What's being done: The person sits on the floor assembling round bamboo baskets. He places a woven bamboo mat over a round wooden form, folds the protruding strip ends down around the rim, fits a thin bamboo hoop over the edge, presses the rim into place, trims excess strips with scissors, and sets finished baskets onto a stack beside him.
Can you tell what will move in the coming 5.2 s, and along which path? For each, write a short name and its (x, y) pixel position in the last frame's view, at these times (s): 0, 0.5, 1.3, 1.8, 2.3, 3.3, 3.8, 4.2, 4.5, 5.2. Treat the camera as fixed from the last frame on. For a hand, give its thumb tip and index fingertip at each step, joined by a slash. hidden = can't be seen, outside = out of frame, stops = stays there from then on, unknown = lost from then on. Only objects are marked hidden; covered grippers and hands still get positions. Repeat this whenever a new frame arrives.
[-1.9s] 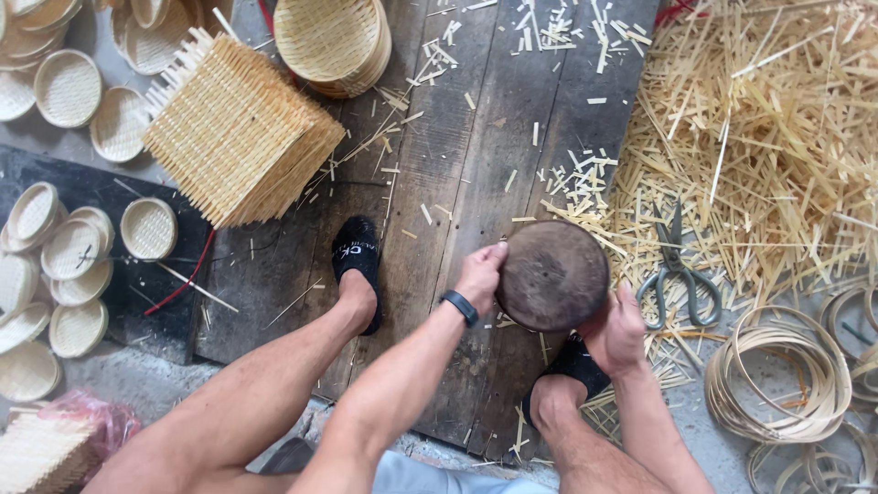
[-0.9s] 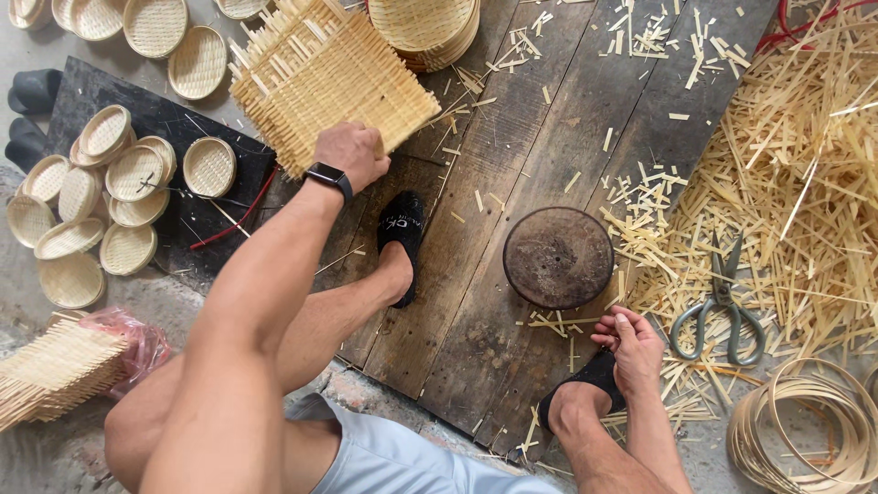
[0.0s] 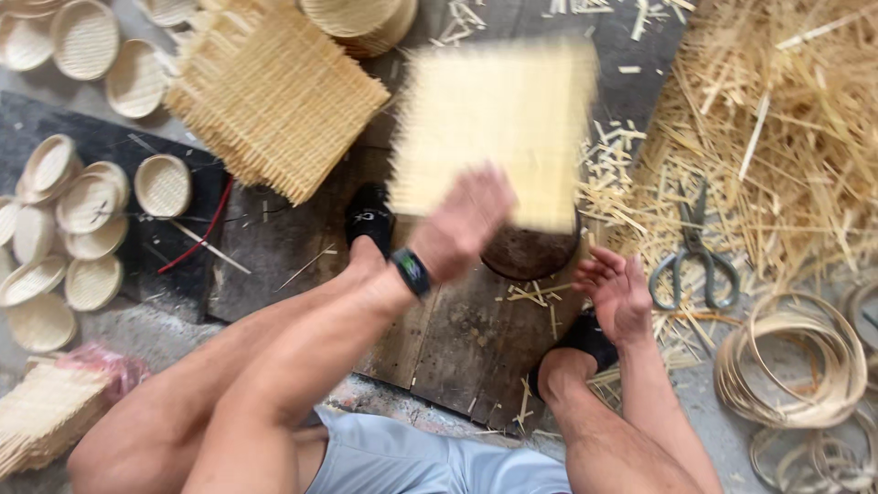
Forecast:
woven bamboo mat: (494, 130) (534, 233) (537, 239) stops
thin bamboo hoop: hidden hidden (820, 378) (626, 307) (589, 367) (591, 193) (560, 234) (537, 228) stops
left hand: (470, 210)/(509, 187) (479, 226)/(465, 211) (438, 194)/(412, 167) (598, 225)/(604, 235) (601, 218)/(565, 289) (489, 134)/(510, 159) (498, 161)/(500, 190) (492, 199)/(491, 185) (482, 214)/(482, 203) (479, 217)/(475, 203)
right hand: (634, 262)/(598, 254) (578, 257)/(586, 248) (781, 400)/(784, 402) (666, 376)/(698, 325) (589, 320)/(582, 302) (722, 186)/(674, 215) (659, 223)/(632, 238) (596, 239)/(606, 233) (588, 243)/(596, 235) (588, 231)/(593, 230)

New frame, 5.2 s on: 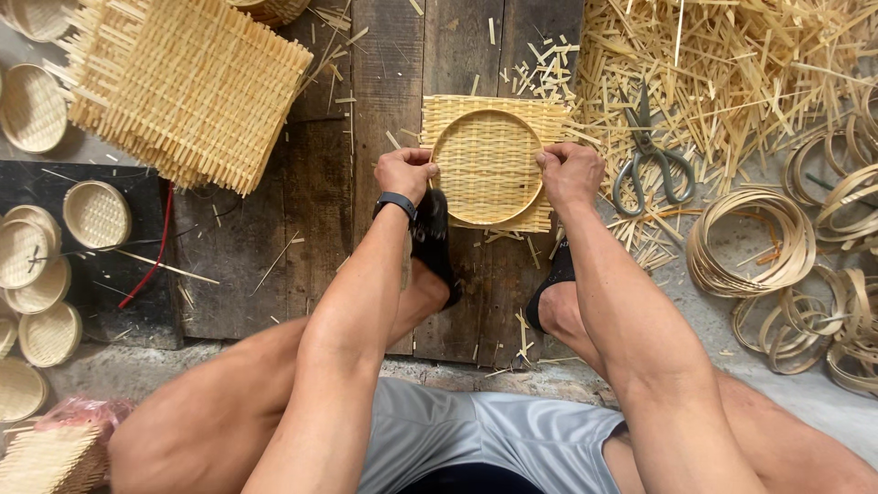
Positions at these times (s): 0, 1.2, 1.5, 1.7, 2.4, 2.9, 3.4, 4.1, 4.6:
round dark wooden form: hidden hidden hidden hidden hidden (487, 170) (502, 173) (501, 179) (513, 186)
woven bamboo mat: (490, 165) (503, 147) (501, 141) (487, 152) (503, 154) (500, 173) (520, 163) (514, 169) (525, 173)
thin bamboo hoop: (488, 167) (509, 174) (506, 169) (496, 176) (498, 159) (487, 171) (502, 173) (501, 180) (513, 186)
large metal scissors: (648, 154) (648, 154) (648, 154) (648, 154) (648, 154) (640, 151) (633, 180) (567, 206) (593, 194)
left hand: (434, 165)/(427, 153) (497, 123)/(498, 117) (494, 118)/(492, 117) (490, 119)/(489, 121) (506, 144)/(498, 115) (487, 214)/(475, 183) (520, 214)/(523, 144) (510, 220)/(517, 154) (530, 226)/(539, 167)
right hand: (542, 153)/(546, 151) (477, 233)/(468, 167) (475, 221)/(477, 167) (504, 124)/(505, 104) (700, 121)/(708, 126) (629, 198)/(656, 174) (619, 224)/(624, 215) (549, 232)/(571, 235) (611, 205)/(623, 204)

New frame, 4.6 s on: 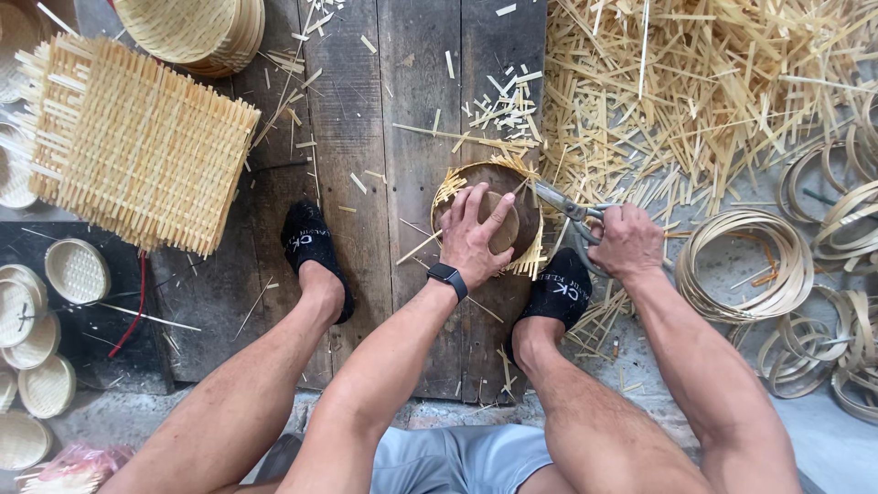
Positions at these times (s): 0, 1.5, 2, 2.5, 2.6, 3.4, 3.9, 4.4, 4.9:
large metal scissors: (576, 214) (555, 194) (553, 199) (560, 203) (562, 203) (562, 205) (562, 203) (575, 193) (611, 172)
left hand: (508, 254)/(512, 196) (487, 256)/(506, 192) (465, 260)/(514, 206) (484, 265)/(506, 203) (483, 264)/(508, 202) (506, 261)/(493, 186) (493, 263)/(517, 204) (475, 274)/(519, 234) (465, 279)/(518, 245)
right hand: (596, 224)/(608, 223) (574, 215)/(604, 202) (580, 208)/(595, 208) (587, 212)/(602, 206) (582, 213)/(599, 208) (587, 214)/(601, 210) (585, 212)/(600, 205) (585, 215)/(614, 211) (606, 202)/(633, 194)

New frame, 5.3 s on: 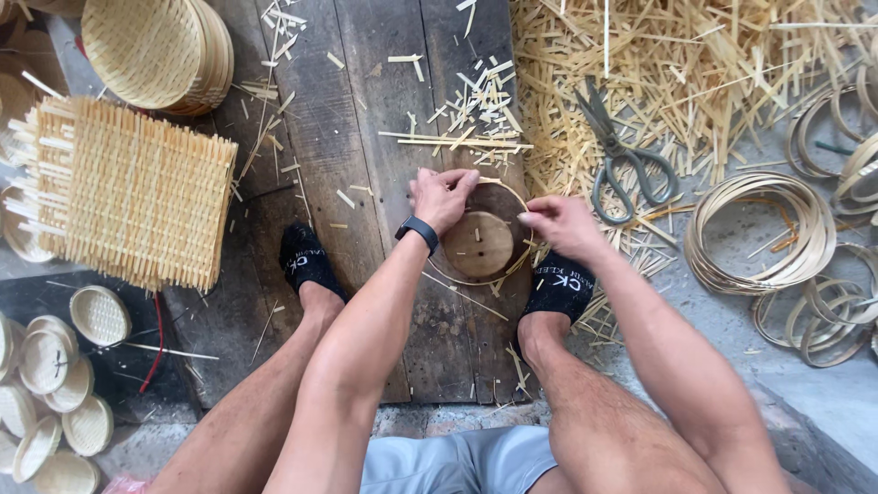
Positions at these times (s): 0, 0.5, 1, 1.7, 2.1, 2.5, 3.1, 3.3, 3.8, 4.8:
round dark wooden form: (480, 231) (486, 230) (483, 230) (473, 209) (497, 216) (530, 215) (567, 214) (528, 212) (461, 188) hidden
woven bamboo mat: (480, 231) (485, 230) (481, 231) (471, 211) (481, 196) (444, 206) outside hidden hidden hidden
thin bamboo hoop: (480, 231) (485, 230) (481, 231) (471, 211) (481, 196) (444, 206) outside hidden hidden hidden
woven bamboo mat: (132, 191) (132, 191) (132, 191) (132, 191) (132, 191) (132, 191) (132, 191) (132, 191) (115, 174) (447, 195)
left hand: (475, 176)/(468, 173) (460, 166)/(456, 164) (439, 220)/(428, 218) (454, 237)/(457, 239) (477, 215)/(468, 186) (407, 187)/(413, 183) (347, 103)/(365, 97) (483, 191)/(487, 208) (265, 178)/(198, 145) (453, 263)/(479, 233)
right hand: (527, 220)/(531, 213) (530, 219)/(539, 217) (530, 228)/(532, 227) (513, 231)/(511, 235) (491, 221)/(511, 196) (565, 217)/(533, 196) (601, 221)/(576, 202) (561, 217)/(530, 205) (500, 207)/(494, 206) (511, 193)/(514, 183)

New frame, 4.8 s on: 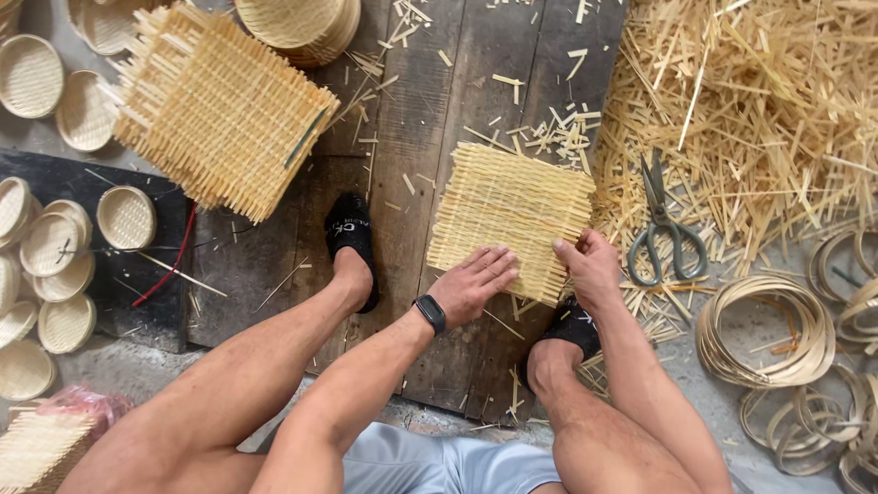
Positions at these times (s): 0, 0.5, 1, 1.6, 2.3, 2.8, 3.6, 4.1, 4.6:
thin bamboo hoop: hidden hidden hidden (768, 354) (754, 357) (807, 300) (668, 267) (623, 336) (614, 405)
spare bamboo hoop: hidden hidden hidden (756, 347) (742, 348) (786, 283) (859, 348) (764, 346) (764, 346)
left hand: (484, 286)/(519, 266) (458, 225)/(448, 216) (418, 213)/(391, 194) (396, 192)/(372, 174) (400, 196)/(378, 179) (615, 289)/(617, 256) (650, 287)/(656, 281) (619, 252)/(631, 260) (597, 223)/(584, 311)
right hand: (556, 240)/(560, 232) (555, 248)/(564, 245) (696, 335)/(728, 333) (742, 383)/(747, 377) (712, 357)/(723, 356) (714, 359)/(717, 359) (852, 382)/(816, 369) (684, 376)/(715, 356) (598, 323)/(608, 311)

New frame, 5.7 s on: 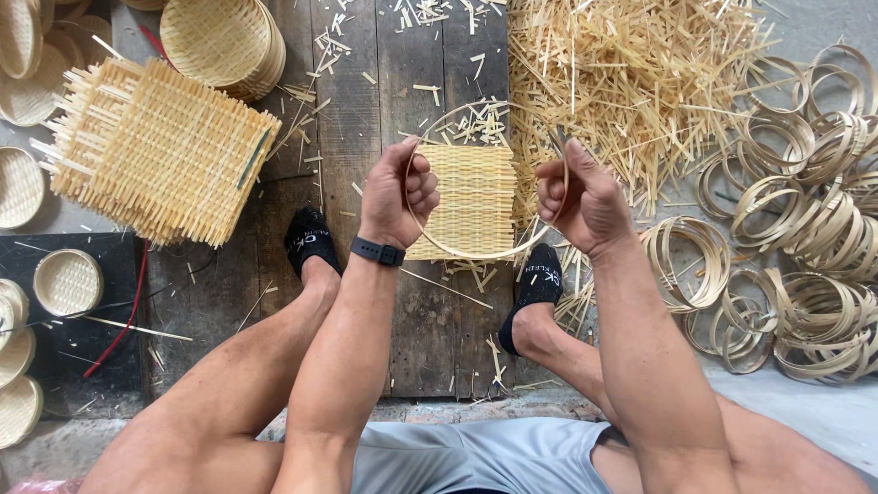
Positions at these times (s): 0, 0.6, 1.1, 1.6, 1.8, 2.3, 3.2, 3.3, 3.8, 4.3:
thin bamboo hoop: (486, 181) (464, 197) (453, 212) (451, 208) (453, 211) (456, 210) (468, 216) (468, 218) (469, 216) (459, 219)
left hand: (407, 136)/(415, 165) (399, 168)/(416, 178) (403, 209)/(399, 201) (402, 206)/(399, 200) (403, 207)/(399, 201) (406, 209)/(400, 204) (457, 168)/(456, 165) stops
right hand: (574, 148)/(548, 176) (524, 184)/(521, 184) (498, 206)/(503, 200) (497, 202)/(502, 196) (498, 206)/(504, 200) (500, 204)/(506, 200) (439, 264)/(441, 204) (438, 266)/(440, 208) (436, 255)/(438, 213) (470, 169)/(485, 169)

